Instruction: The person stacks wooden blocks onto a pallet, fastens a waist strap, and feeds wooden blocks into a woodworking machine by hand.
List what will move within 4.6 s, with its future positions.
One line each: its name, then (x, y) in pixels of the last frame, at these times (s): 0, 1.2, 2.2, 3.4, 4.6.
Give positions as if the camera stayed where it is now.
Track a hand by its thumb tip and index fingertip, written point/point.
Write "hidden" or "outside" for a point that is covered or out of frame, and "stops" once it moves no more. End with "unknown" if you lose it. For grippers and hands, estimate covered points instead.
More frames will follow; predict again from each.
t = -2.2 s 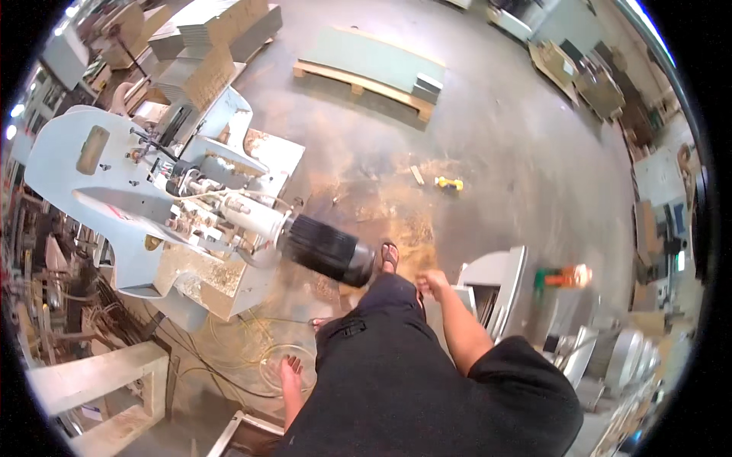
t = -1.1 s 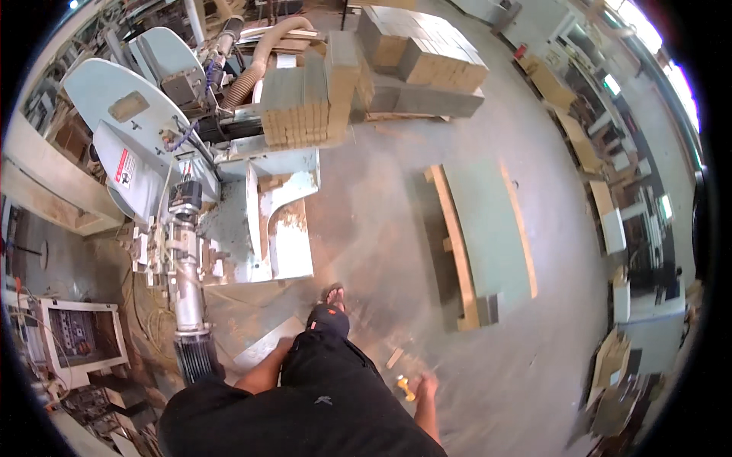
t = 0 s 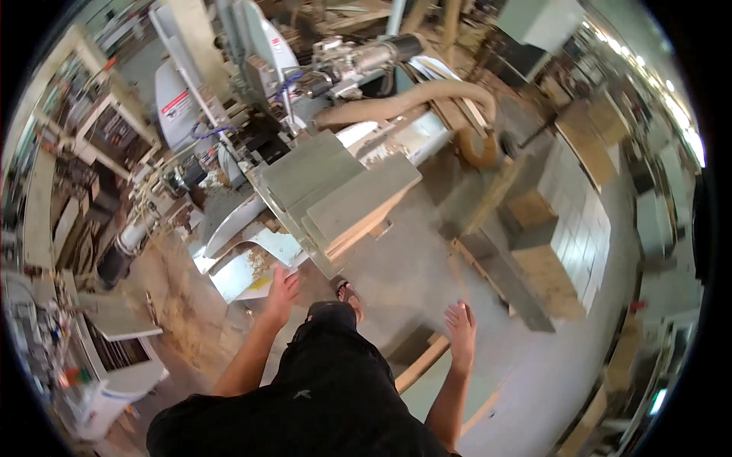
bundle of grey wooden boards: (366, 198) (367, 205) (364, 83) (189, 38) (198, 92)
left hand: (275, 265)/(289, 274) (318, 235)/(312, 235) (366, 115)/(335, 102) (188, 24)/(182, 61) (190, 88)/(198, 93)
right hand: (464, 306)/(458, 302) (389, 179)/(377, 178) (410, 73)/(385, 75) (466, 205)/(465, 201) (458, 197)/(455, 198)

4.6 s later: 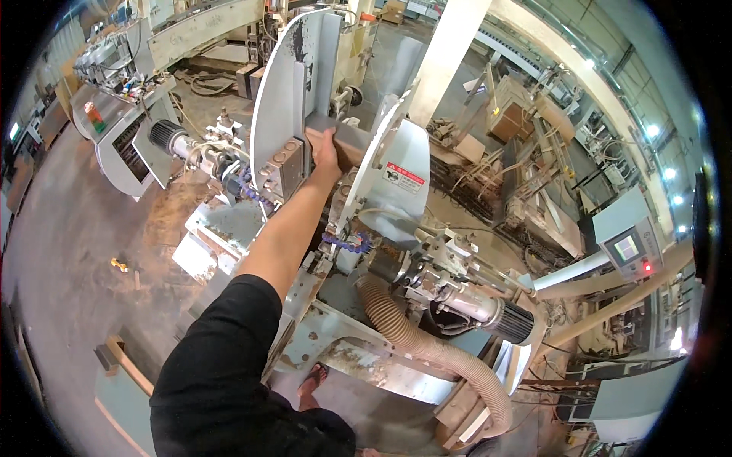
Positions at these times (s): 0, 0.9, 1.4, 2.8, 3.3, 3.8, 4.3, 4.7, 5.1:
bundle of grey wooden boards: (341, 139) (354, 178) (346, 187) stops
bundle of grey wooden boards: (194, 384) (194, 384) (194, 384) (274, 348) (360, 68) (365, 91) (358, 110) (356, 115) (357, 154)
left hand: (332, 129)/(344, 139) (339, 156)/(355, 160) (332, 163)/(331, 148) (265, 369)/(268, 318) (348, 44)/(364, 51) (370, 68)/(366, 88) (370, 104)/(355, 129) (363, 102)/(344, 130) (356, 139)/(366, 148)
right hand: (363, 448)/(365, 444) outside/(371, 455) (373, 411)/(378, 403) (333, 383)/(336, 348) (400, 398)/(422, 388) (362, 433)/(360, 435) (366, 434)/(376, 424) (369, 434)/(374, 426) (362, 427)/(375, 420)

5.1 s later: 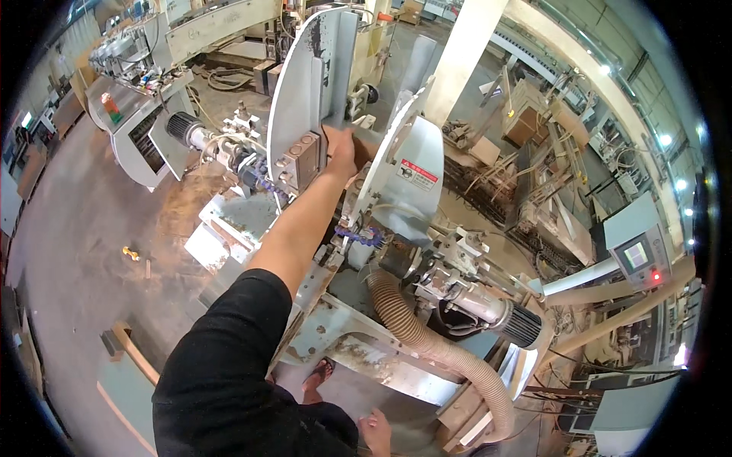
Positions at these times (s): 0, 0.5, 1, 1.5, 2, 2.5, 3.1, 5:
bundle of grey wooden boards: (209, 362) (209, 362) (209, 362) (242, 358) (257, 389) (269, 359) (357, 58) hidden
left hand: (353, 127)/(363, 136) (338, 132)/(345, 146) (158, 242)/(158, 224) (218, 336)/(226, 328) (242, 385)/(235, 365) (232, 364)/(233, 312) (334, 32)/(370, 37) (363, 36)/(355, 24)
right hand: (360, 420)/(374, 413) (358, 426)/(371, 417) (317, 396)/(324, 380) (288, 369)/(289, 367) (296, 402)/(298, 385) (354, 384)/(344, 348) (392, 364)/(417, 345) outside

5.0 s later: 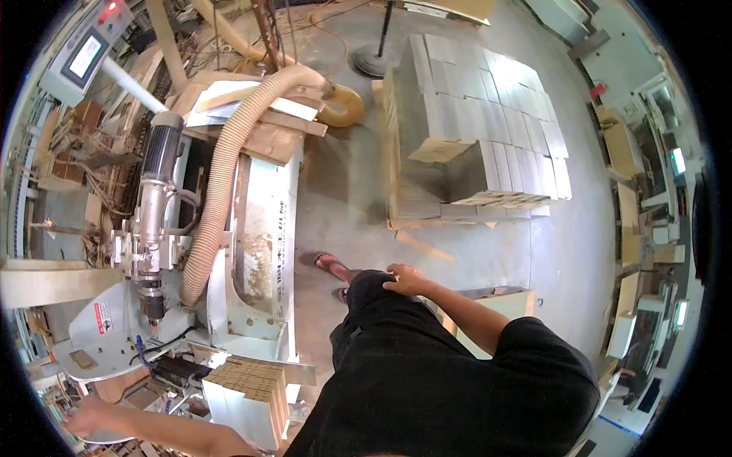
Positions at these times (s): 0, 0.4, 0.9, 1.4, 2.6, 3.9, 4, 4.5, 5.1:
bundle of grey wooden boards: (471, 169) (471, 169) (471, 169) (473, 172) (228, 373) (75, 393) (73, 389) (72, 385) (82, 390)
right hand: (381, 288)/(383, 272) (426, 263)/(428, 254) (487, 196)/(479, 206) (483, 195)/(470, 192) (217, 377)/(206, 362) (70, 399)/(87, 385) (74, 399)/(85, 387) (61, 387)/(57, 387) (85, 400)/(80, 395)

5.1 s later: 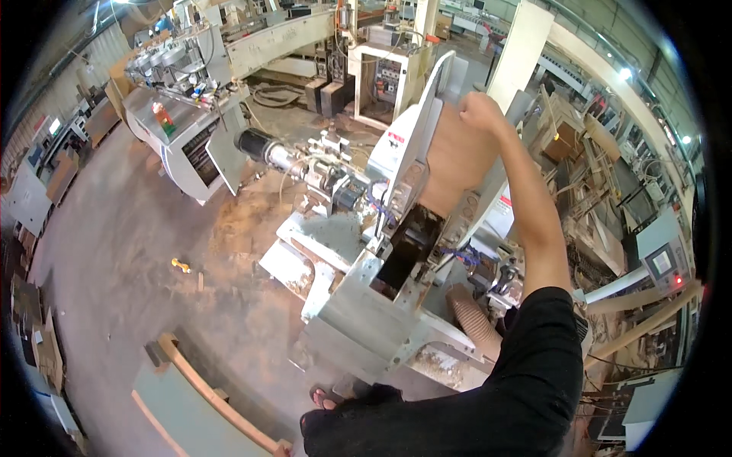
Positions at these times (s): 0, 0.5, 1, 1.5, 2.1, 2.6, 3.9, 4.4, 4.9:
double stack of grey wooden boards: (351, 338) (351, 338) (349, 335) (351, 334) (349, 340) (345, 344) (228, 430) (161, 417) (114, 392)
left hand: (277, 444)/(282, 445) (263, 371)/(270, 368) (316, 299)/(322, 303) (325, 291)/(331, 302) (321, 303)/(327, 311) (316, 302)/(322, 306) (187, 415)/(216, 406) (150, 419)/(169, 414) (111, 400)/(129, 403)
right hand: (462, 115)/(465, 110) (449, 292)/(442, 295) (401, 348)/(382, 343) (406, 340)/(386, 330) (403, 346)/(380, 338) (403, 343)/(376, 336) (261, 386)/(257, 392) (174, 380)/(180, 392) (124, 362)/(134, 375)

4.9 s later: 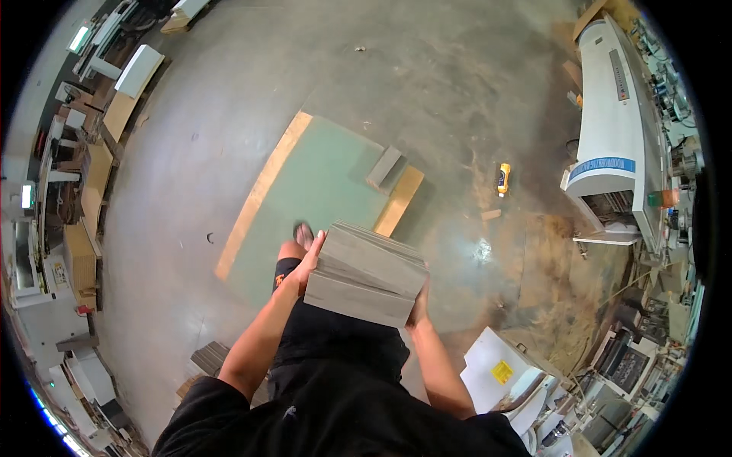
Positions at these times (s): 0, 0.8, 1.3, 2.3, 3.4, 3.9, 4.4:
double stack of grey wooden boards: (365, 275) (335, 191) (348, 169) (355, 170) (362, 160) stops
left hand: (324, 229)/(329, 241) (338, 156)/(340, 164) (370, 146)/(365, 153) (342, 150)/(345, 160) (350, 132)/(354, 143) (367, 160)/(351, 143) (364, 155)/(351, 138)
right hand: (429, 269)/(399, 261) (362, 215)/(353, 213) (354, 199)/(350, 187) (412, 188)/(413, 191) (400, 166)/(406, 171) (373, 161)/(381, 165) (402, 180)/(408, 181)

